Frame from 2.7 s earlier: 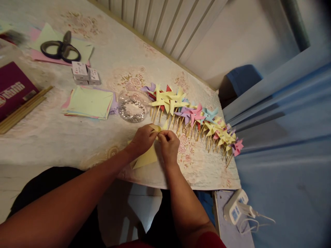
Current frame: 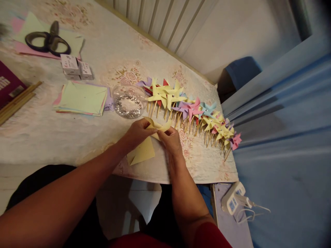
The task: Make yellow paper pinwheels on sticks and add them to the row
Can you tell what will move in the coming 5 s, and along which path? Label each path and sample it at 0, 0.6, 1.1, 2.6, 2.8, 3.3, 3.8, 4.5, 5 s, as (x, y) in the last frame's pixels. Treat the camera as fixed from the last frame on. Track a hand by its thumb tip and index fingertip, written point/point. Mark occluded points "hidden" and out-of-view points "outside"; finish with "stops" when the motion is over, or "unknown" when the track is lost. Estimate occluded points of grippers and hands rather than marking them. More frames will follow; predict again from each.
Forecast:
yellow paper pinwheel: (158, 128) (147, 121) (141, 119) (154, 126) stops
thin wooden stick: hidden (166, 148) (162, 143) (180, 135) stops
left hand: (158, 130)/(156, 128) (145, 122)/(147, 119) (140, 121)/(143, 118) (154, 128)/(153, 126) stops
right hand: (156, 130)/(155, 127) (178, 137)/(178, 136) (162, 142)/(160, 141) (179, 134)/(177, 139) (180, 134)/(176, 135) (181, 133)/(176, 134) (182, 133)/(177, 136) (180, 134)/(175, 132) (180, 134)/(175, 133)

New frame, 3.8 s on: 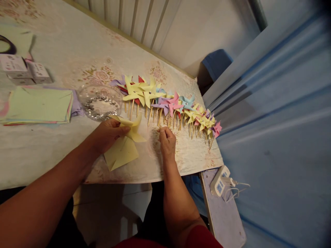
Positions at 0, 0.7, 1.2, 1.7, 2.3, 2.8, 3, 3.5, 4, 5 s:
thin wooden stick: (160, 132) (160, 131) (160, 131) (160, 131) (160, 132) (161, 132) (163, 131) (165, 132) (166, 137) (161, 150)
right hand: (162, 130)/(158, 133) (161, 131)/(155, 130) (161, 131)/(155, 131) (161, 130)/(156, 128) (162, 130)/(158, 134) (162, 131)/(159, 135) (164, 130)/(161, 136) (166, 129)/(163, 131) (166, 131)/(165, 136) (163, 140)/(164, 144)

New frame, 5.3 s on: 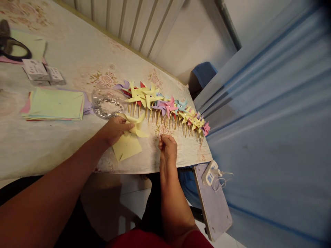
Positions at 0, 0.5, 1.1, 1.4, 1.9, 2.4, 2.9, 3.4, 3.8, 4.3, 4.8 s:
yellow paper pinwheel: (136, 125) (134, 127) (136, 127) (136, 127) (136, 127) (126, 131) (93, 156) (71, 174) (100, 174) (131, 237) outside
thin wooden stick: (161, 143) (158, 148) (159, 147) (157, 148) (153, 139) (157, 142) (177, 155) (244, 206) (185, 186) (161, 242) outside
left hand: (136, 126)/(136, 124) (137, 128)/(138, 124) (137, 128)/(138, 124) (137, 128)/(138, 125) (136, 128)/(137, 125) (128, 131)/(130, 128) (94, 159)/(100, 151) (74, 175)/(78, 162) (99, 179)/(105, 162) outside/(117, 216) outside
right hand: (162, 135)/(163, 139) (161, 137)/(161, 138) (159, 136)/(160, 138) (157, 136)/(158, 136) (152, 135)/(151, 134) (156, 141)/(156, 139) (177, 149)/(175, 145) (249, 185)/(246, 183) (184, 179)/(180, 151) (168, 240)/(160, 219) outside

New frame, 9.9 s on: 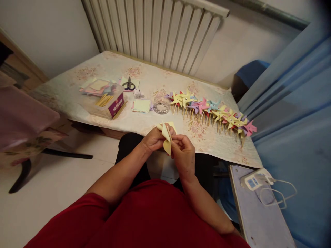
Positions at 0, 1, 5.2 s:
yellow paper pinwheel: (167, 137) (174, 130) (194, 122)
thin wooden stick: (174, 149) (180, 145) (199, 136)
left hand: (171, 134)/(164, 134) (174, 129)/(174, 127) (160, 145)/(156, 148)
right hand: (169, 140)/(170, 139) (173, 139)/(174, 139) (219, 127)/(217, 127)

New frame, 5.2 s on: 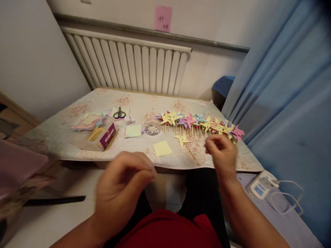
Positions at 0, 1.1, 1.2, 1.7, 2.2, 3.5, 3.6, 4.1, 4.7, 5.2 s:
yellow paper pinwheel: (183, 140) (178, 142) (174, 144) (165, 151) (166, 153) (167, 158) (167, 157) (168, 157) (169, 156) (170, 155)
thin wooden stick: (190, 152) (186, 157) (182, 159) (175, 166) (174, 170) (172, 172) (172, 172) (173, 171) stops
left hand: (145, 175)/(142, 179) (164, 168)/(161, 171) (164, 161)/(161, 161) (167, 150)/(165, 151) (167, 152)/(165, 151) (168, 155)/(169, 153) (169, 155)/(169, 153) (164, 155)/(164, 157) (166, 157)/(166, 158) (170, 166)/(169, 165)
right hand: (205, 141)/(204, 140) (190, 163)/(190, 165) (187, 166)/(187, 169) (181, 175)/(181, 178) (178, 179)/(175, 176) (170, 172)/(168, 167) (170, 171)/(168, 166) (172, 171)/(170, 166) (172, 170)/(171, 165) (173, 170)/(172, 164)

